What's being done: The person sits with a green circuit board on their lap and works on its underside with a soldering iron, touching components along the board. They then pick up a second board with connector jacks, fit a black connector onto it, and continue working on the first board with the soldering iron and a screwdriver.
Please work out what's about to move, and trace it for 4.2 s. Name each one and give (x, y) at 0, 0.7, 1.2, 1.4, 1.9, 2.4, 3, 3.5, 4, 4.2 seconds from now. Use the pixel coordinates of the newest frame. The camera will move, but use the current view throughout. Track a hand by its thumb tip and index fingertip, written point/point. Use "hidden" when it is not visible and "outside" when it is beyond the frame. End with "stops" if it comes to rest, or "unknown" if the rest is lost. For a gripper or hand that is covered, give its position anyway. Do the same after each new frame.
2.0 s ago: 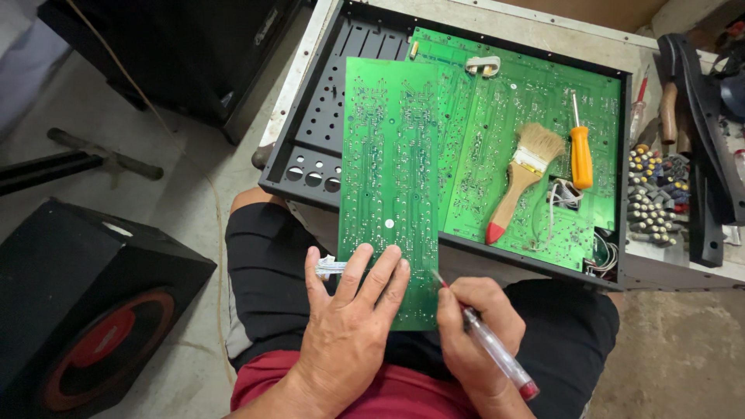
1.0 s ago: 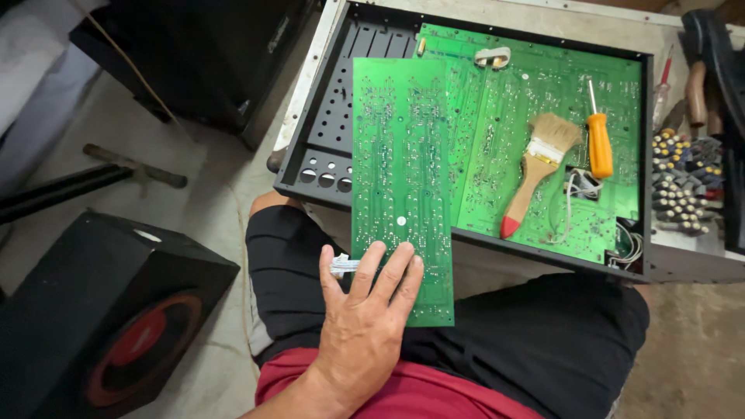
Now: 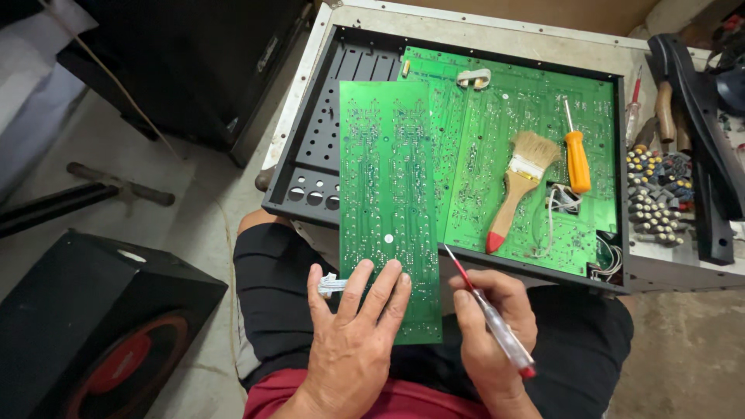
clear tester screwdriver with red cap: (490, 314) (485, 314) (481, 336) (474, 337) (480, 326) (481, 326) (491, 325) (469, 346) (460, 344) (451, 345)
right hand: (464, 293)/(475, 279) (456, 292)/(467, 281) (454, 312)/(459, 308) (450, 311)/(455, 307) (455, 310)/(460, 303) (451, 307)/(459, 300) (461, 296)/(473, 290) (440, 316)/(446, 307) (434, 313)/(442, 304) (429, 308)/(436, 304)

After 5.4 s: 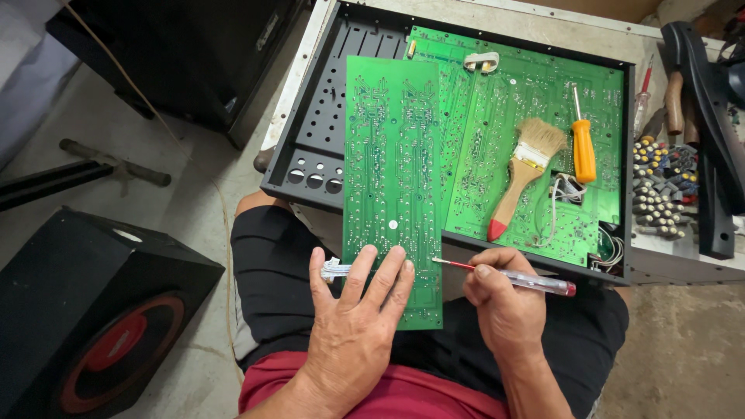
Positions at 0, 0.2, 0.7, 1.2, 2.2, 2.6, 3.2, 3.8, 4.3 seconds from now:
clear tester screwdriver with red cap: (506, 276) (505, 276) (505, 274) (514, 272) (492, 308) (488, 305) (455, 296) stops
left hand: (390, 309)/(405, 263) (390, 309)/(405, 264) (390, 310)/(405, 265) (390, 311)/(405, 265) (390, 314)/(401, 269) (389, 316)/(401, 269) (380, 318)/(390, 271) (381, 311)/(395, 264) (366, 278)/(323, 214)
right hand: (482, 268)/(480, 262) (479, 269)/(479, 262) (474, 268)/(474, 263) (490, 260)/(486, 256) (456, 284)/(463, 285) (453, 282)/(458, 283) (423, 283)/(441, 261) stops

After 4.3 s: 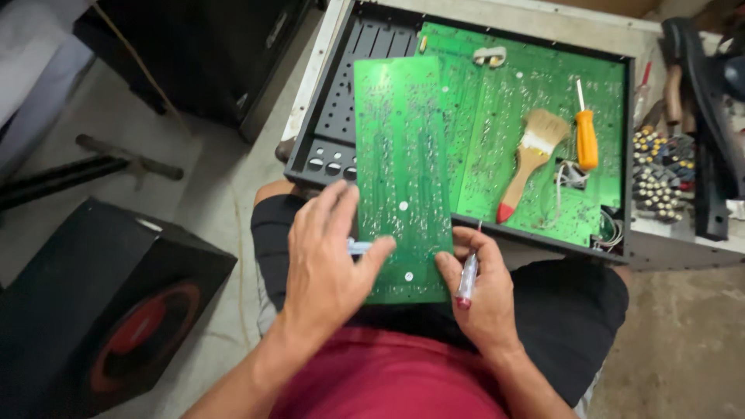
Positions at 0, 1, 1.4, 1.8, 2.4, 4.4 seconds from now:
clear tester screwdriver with red cap: (470, 270) (459, 272) (456, 276) (454, 276) (458, 280) hidden
left hand: (391, 249)/(353, 192) (376, 227)/(354, 193) (371, 226)/(360, 191) (371, 225)/(362, 190) (382, 222)/(378, 187) (415, 321)/(422, 250)
right hand: (440, 259)/(451, 236) (427, 262)/(442, 238) (423, 264)/(439, 237) stops

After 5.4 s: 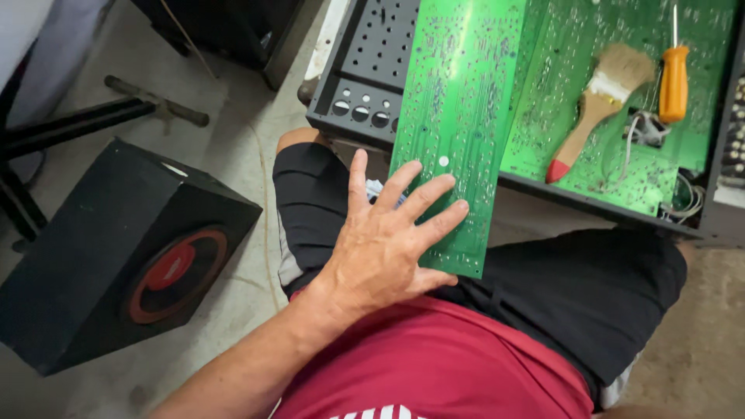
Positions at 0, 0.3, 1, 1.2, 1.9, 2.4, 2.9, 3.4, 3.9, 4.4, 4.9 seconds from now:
long green circuit board: (454, 127) (452, 129) (452, 126) (450, 128) (446, 131) (444, 130) (440, 126) (440, 124) (439, 124) (445, 125) (452, 121)
clear tester screwdriver with red cap: hidden hidden (543, 236) (556, 243) (511, 255) (518, 243) (434, 281) (429, 279) (422, 274) (484, 261) (494, 258)
left hand: (448, 286)/(462, 208) (443, 287)/(459, 208) (446, 278)/(459, 208) (444, 278)/(453, 216) (427, 252)/(447, 219) (354, 235)/(340, 202) (387, 243)/(404, 227) (391, 245)/(405, 234) (388, 244)/(403, 231) (368, 225)/(402, 222) (391, 220)/(416, 215)

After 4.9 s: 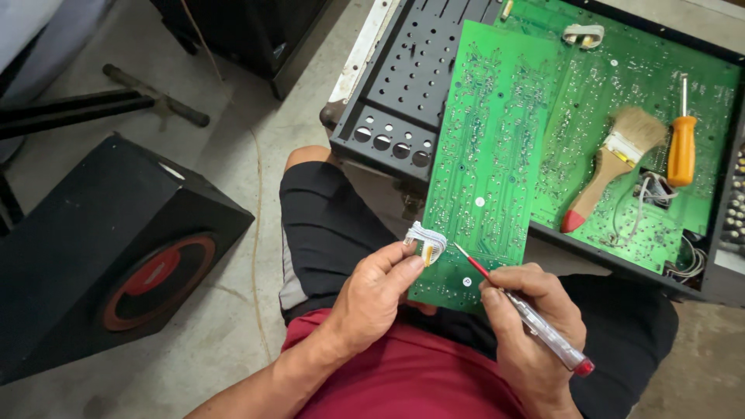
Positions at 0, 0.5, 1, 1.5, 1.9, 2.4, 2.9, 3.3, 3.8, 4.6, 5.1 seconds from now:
clear tester screwdriver with red cap: (523, 311) (502, 347) (534, 351) (540, 336) (533, 338) (527, 332) (525, 334) (533, 333) (528, 331) stops
left hand: (416, 259)/(440, 255) (425, 266)/(446, 251) (428, 278)/(446, 248) (439, 303)/(441, 248) stops
right hand: (488, 290)/(497, 279) (469, 322)/(482, 315) (497, 327)/(501, 320) (494, 321)/(505, 318) (491, 327)/(499, 321) (488, 323)/(494, 318) (485, 324)/(494, 319) (489, 320)/(497, 314) (486, 319)/(493, 313) (482, 319)/(494, 314) (489, 319)/(495, 315)

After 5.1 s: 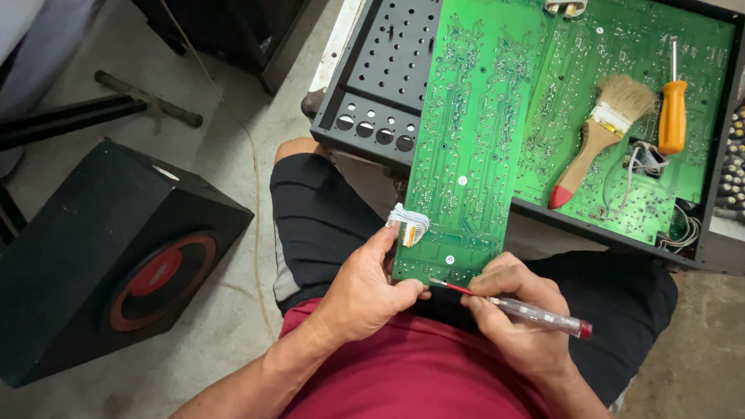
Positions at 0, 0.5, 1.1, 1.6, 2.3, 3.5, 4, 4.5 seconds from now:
clear tester screwdriver with red cap: (511, 306) (494, 340) (499, 343) (504, 344) (498, 342) (494, 337) (510, 336) (521, 330)
right hand: (472, 299)/(478, 294) (454, 303)/(467, 308) (458, 306)/(472, 312) (464, 307)/(477, 312) (460, 306)/(473, 309) (456, 308)/(468, 306) (463, 306)/(476, 306) (474, 301)/(485, 302)

